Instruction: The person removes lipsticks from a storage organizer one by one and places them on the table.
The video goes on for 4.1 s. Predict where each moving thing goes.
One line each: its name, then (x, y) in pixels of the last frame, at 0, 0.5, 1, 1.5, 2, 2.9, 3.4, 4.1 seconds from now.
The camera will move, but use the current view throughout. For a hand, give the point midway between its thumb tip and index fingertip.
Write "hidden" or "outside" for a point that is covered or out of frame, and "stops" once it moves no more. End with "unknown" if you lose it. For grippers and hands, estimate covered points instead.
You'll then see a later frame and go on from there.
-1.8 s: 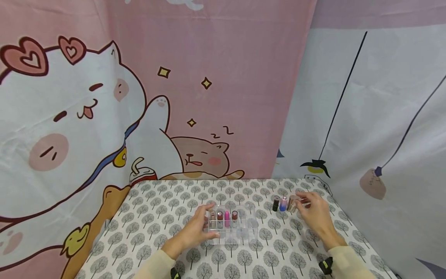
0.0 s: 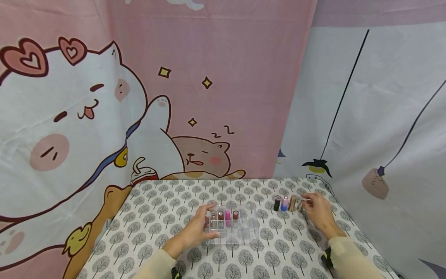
right hand: (308, 201) (307, 199) (305, 197) (301, 195) (289, 195) (269, 202) (259, 205) (249, 209)

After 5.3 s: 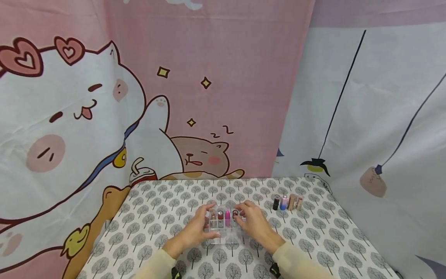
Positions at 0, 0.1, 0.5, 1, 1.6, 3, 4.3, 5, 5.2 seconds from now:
reddish-brown lipstick with clear cap: (235, 215) (235, 215) (235, 215) (236, 214) (236, 214) (237, 211) (241, 207) (251, 201) (255, 201)
right hand: (240, 213) (240, 213) (240, 215) (240, 215) (240, 216) (241, 212) (247, 205) (257, 200) (260, 199)

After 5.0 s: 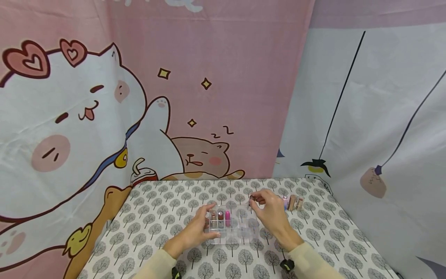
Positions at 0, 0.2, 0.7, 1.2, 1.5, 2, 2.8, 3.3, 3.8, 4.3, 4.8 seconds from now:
reddish-brown lipstick with clear cap: (251, 201) (254, 201) (264, 200) (272, 201) (275, 202) (279, 204) (280, 208) stops
right hand: (256, 200) (260, 199) (270, 198) (278, 200) (280, 201) (284, 203) (286, 205) (284, 207) (284, 207) (284, 207) (279, 203)

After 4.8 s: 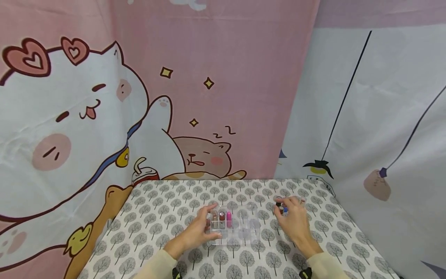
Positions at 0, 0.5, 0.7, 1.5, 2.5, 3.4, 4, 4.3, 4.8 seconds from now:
right hand: (281, 205) (260, 209) (249, 212) (235, 215) (234, 216) (233, 217) (234, 216) stops

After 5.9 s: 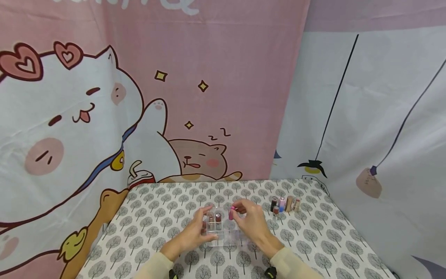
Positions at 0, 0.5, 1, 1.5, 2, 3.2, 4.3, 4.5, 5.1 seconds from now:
bright pink lipstick: (231, 213) (236, 212) (244, 209) (251, 207) (257, 205) (281, 202) (284, 211) stops
right hand: (237, 210) (242, 208) (249, 206) (257, 202) (264, 200) (289, 196) (291, 206) stops

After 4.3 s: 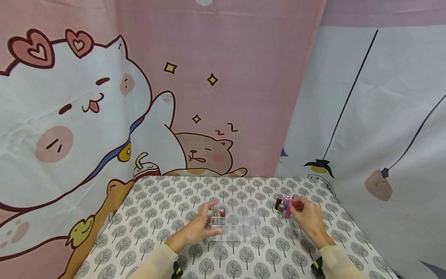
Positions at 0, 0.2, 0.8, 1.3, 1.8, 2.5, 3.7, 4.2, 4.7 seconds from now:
right hand: (296, 205) (296, 206) (296, 207) (297, 203) (291, 200) (267, 202) (232, 212) (229, 213) (227, 214)

